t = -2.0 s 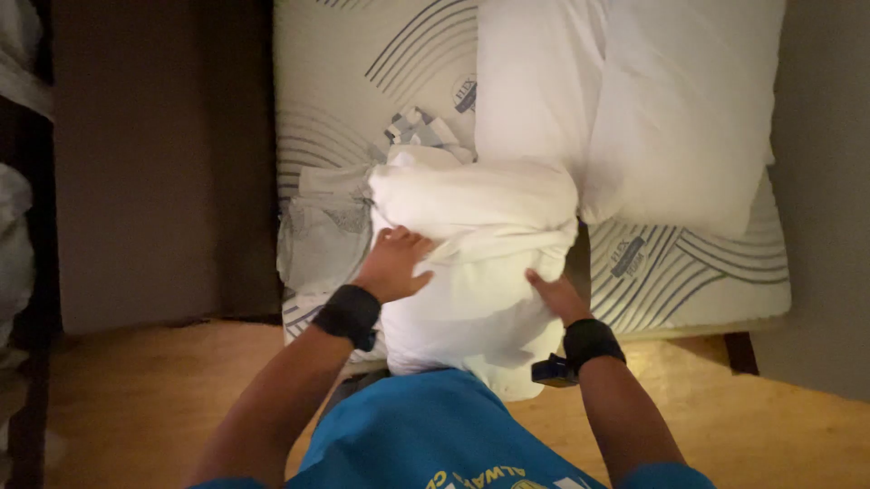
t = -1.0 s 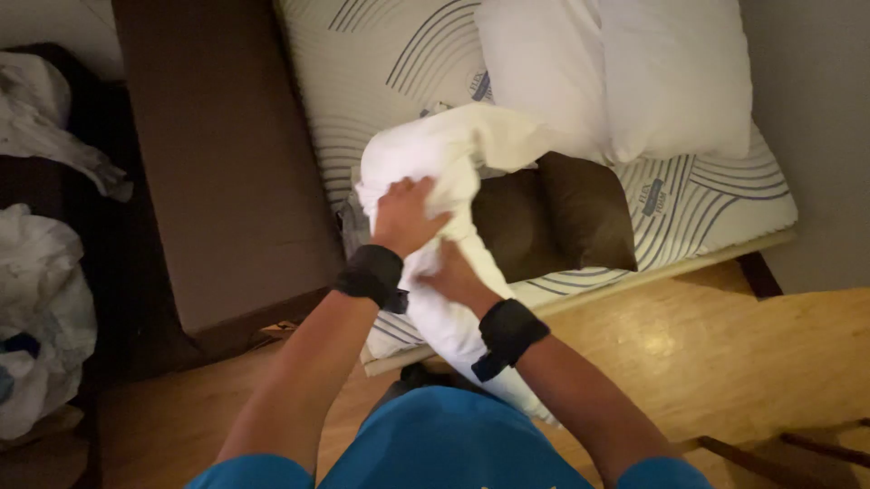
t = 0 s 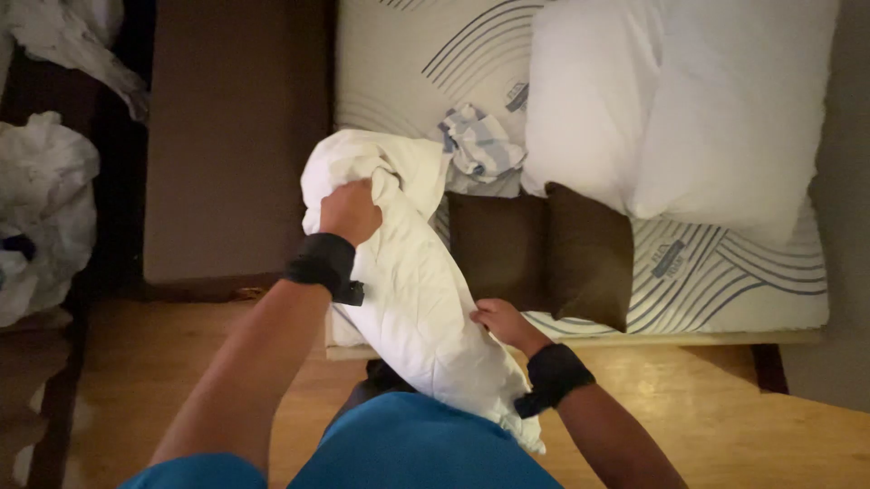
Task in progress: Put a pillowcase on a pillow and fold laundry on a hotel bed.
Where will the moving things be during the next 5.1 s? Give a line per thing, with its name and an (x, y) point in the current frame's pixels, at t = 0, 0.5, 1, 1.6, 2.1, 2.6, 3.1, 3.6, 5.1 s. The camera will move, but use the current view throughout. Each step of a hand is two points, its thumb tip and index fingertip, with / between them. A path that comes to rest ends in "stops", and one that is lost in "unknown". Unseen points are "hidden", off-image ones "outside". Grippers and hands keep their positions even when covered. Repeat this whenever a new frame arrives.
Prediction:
white pillow: (415, 292) (469, 238) (455, 260) (436, 270) (436, 261) (434, 276) (422, 288) (423, 283) (411, 281)
white pillowcase: (374, 170) (459, 95) (419, 154) (431, 160) (392, 134) (384, 181) (377, 187) (369, 195) (407, 184)
left hand: (372, 207)/(366, 191) (374, 183)/(360, 145) (393, 232)/(383, 206) (410, 223)/(403, 209) (417, 215)/(399, 199) (431, 220)/(420, 201) (453, 209)/(447, 188) (441, 255)/(444, 248) (360, 268)/(367, 256)
right hand: (472, 316)/(480, 320) (476, 308)/(493, 316) (419, 333)/(420, 329) (454, 202)/(454, 218) (431, 158)/(425, 151) (452, 211)/(454, 211) (435, 248)/(442, 227) (440, 246)/(437, 217) (416, 261)/(414, 248)

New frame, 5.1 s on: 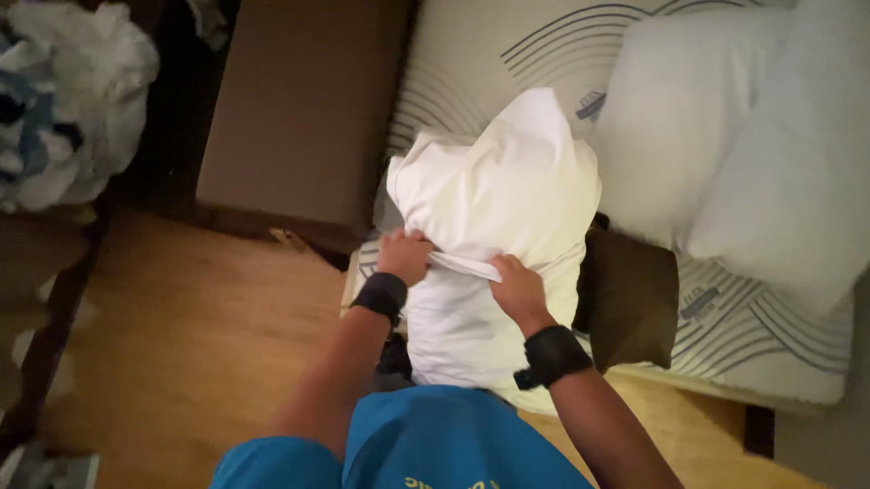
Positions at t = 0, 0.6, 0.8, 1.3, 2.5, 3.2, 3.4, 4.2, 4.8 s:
white pillow: (476, 292) (518, 289) (518, 292) (525, 287) (484, 279) (477, 276) (466, 290) (428, 275) (420, 272)
white pillowcase: (496, 190) (585, 193) (603, 198) (608, 177) (526, 145) (500, 160) (490, 171) (469, 157) (463, 159)
left hand: (424, 265)/(433, 253) (519, 273)/(532, 261) (499, 275)/(495, 249) (499, 280)/(490, 276) (497, 200)/(517, 168) (456, 225)/(466, 209) (438, 247)/(453, 236) (418, 255)/(429, 237) (401, 244)/(409, 232)
right hand: (488, 273)/(489, 259) (528, 269)/(537, 244) (561, 278)/(572, 269) (586, 248)/(612, 239) (521, 243)/(523, 238) (496, 259)/(509, 253) (490, 284)/(490, 264) (441, 265)/(453, 261) (442, 277)/(455, 267)

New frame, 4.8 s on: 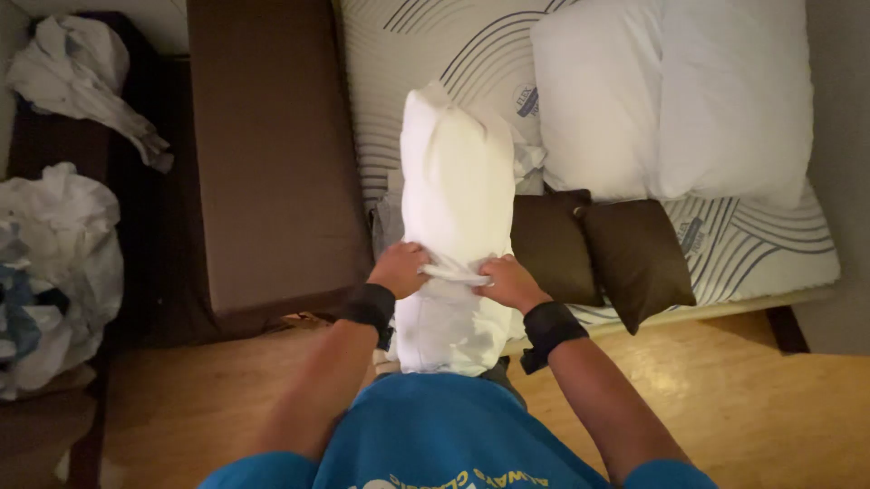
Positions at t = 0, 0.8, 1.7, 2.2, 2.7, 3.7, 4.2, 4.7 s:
white pillow: (453, 296) (520, 280) (543, 281) (530, 258) (505, 268) (412, 262) (387, 283) (393, 293)
white pillowcase: (458, 183) (510, 169) (551, 160) (538, 137) (515, 145) (449, 136) (430, 166) (415, 176)
left hand: (427, 276)/(431, 263) (522, 268)/(508, 246) (509, 258)/(505, 246) (544, 254)/(541, 242) (471, 250)/(462, 237) (406, 233)/(413, 213) (382, 259)/(391, 241) (395, 296)/(401, 274)
right hand: (475, 294)/(483, 282) (547, 280)/(550, 274) (600, 288)/(605, 287) (535, 261)/(536, 242) (536, 268)/(537, 252) (468, 243)/(466, 227) (421, 280)/(412, 263) (426, 271)/(427, 257)

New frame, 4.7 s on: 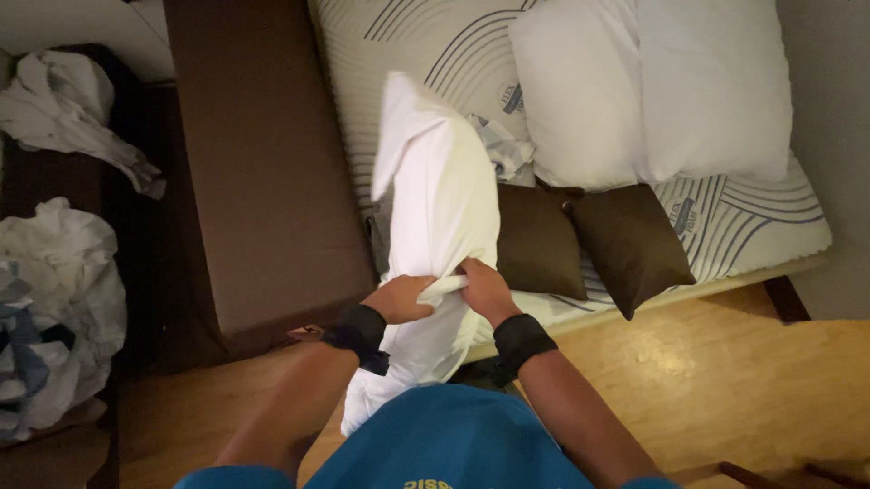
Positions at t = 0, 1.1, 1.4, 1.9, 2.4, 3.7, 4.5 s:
white pillow: (428, 306) (494, 281) (484, 295) (483, 264) (451, 276) (489, 262) (476, 256)
white pillowcase: (442, 187) (506, 170) (509, 190) (512, 140) (484, 168) (504, 152) (495, 149)
left hand: (432, 309)/(435, 287) (493, 271)/(495, 248) (479, 279)/(482, 269) (491, 212)/(479, 210) (453, 229)/(466, 217) (482, 235)/(488, 222) (462, 242)/(470, 220)
right hand: (459, 281)/(458, 267) (527, 250)/(524, 240) (509, 312)/(504, 302) (521, 217)/(522, 204) (485, 277)/(486, 275) (506, 253)/(494, 240) (494, 239)/(479, 223)

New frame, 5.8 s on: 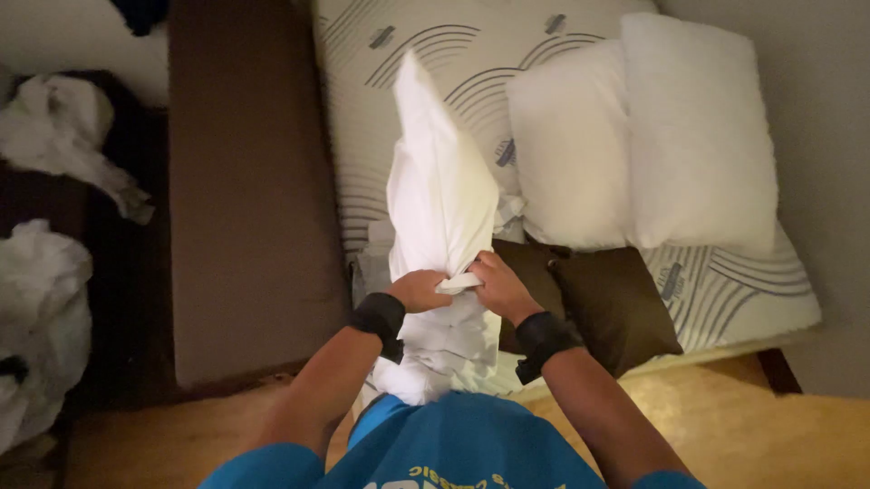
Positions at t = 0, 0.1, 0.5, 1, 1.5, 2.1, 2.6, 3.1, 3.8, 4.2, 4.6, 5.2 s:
white pillow: (442, 306) (442, 312) (445, 316) (438, 330) (444, 329) (459, 318) (459, 322) (450, 325) (447, 320) (459, 315) (470, 322) (486, 329)
white pillowcase: (442, 183) (443, 185) (482, 201) (444, 204) (465, 211) (486, 208) (468, 210) (484, 223) (454, 205) (472, 201) (491, 211) (499, 216)
left hand: (449, 300)/(449, 289) (448, 307)/(446, 293) (432, 297)/(439, 279) (442, 336)/(439, 316) (439, 310)/(434, 291) (447, 310)/(454, 293) (454, 310)/(453, 298) (441, 321)/(441, 300) (445, 317)/(438, 308) (443, 295)/(452, 276) (474, 294)/(461, 279) (453, 294)/(450, 285)
right hand: (473, 282)/(466, 272) (479, 287)/(467, 279) (460, 302)/(456, 292) (470, 302)/(464, 291) (464, 319)/(463, 301) (495, 296)/(486, 290) (488, 298)/(487, 286) (472, 309)/(468, 303) (470, 306)/(466, 300) (494, 315)/(486, 297) (523, 314)/(526, 291) (513, 329)/(514, 313)

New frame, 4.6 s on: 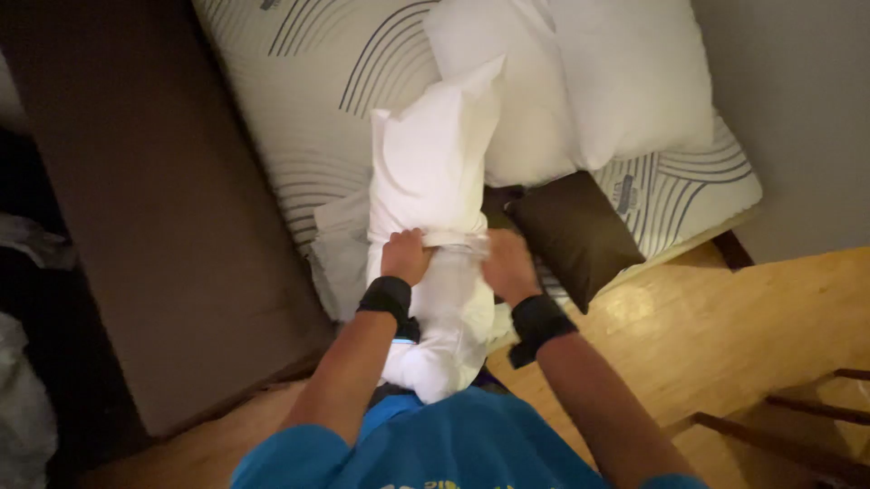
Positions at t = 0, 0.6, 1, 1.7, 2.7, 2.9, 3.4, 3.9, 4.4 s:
white pillow: (435, 278) (452, 282) (483, 281) (458, 283) (423, 256) (441, 257) (454, 263) (447, 272) (411, 283)
white pillowcase: (432, 160) (441, 165) (474, 163) (463, 167) (400, 135) (422, 130) (429, 148) (421, 159) (359, 177)
left hand: (434, 250)/(418, 237) (412, 255)/(407, 246) (478, 244)/(484, 236) (387, 259)/(388, 251) (407, 213)/(404, 201) (451, 211)/(449, 198) (441, 247)/(442, 236) (433, 257)/(433, 244) (411, 289)/(403, 266)
right hand: (485, 259)/(483, 236) (478, 277)/(475, 260) (501, 247)/(501, 220) (484, 273)/(488, 254) (462, 209)/(454, 188) (476, 207)/(469, 191) (473, 245)/(462, 229) (452, 248)/(441, 241) (432, 259)/(418, 252)

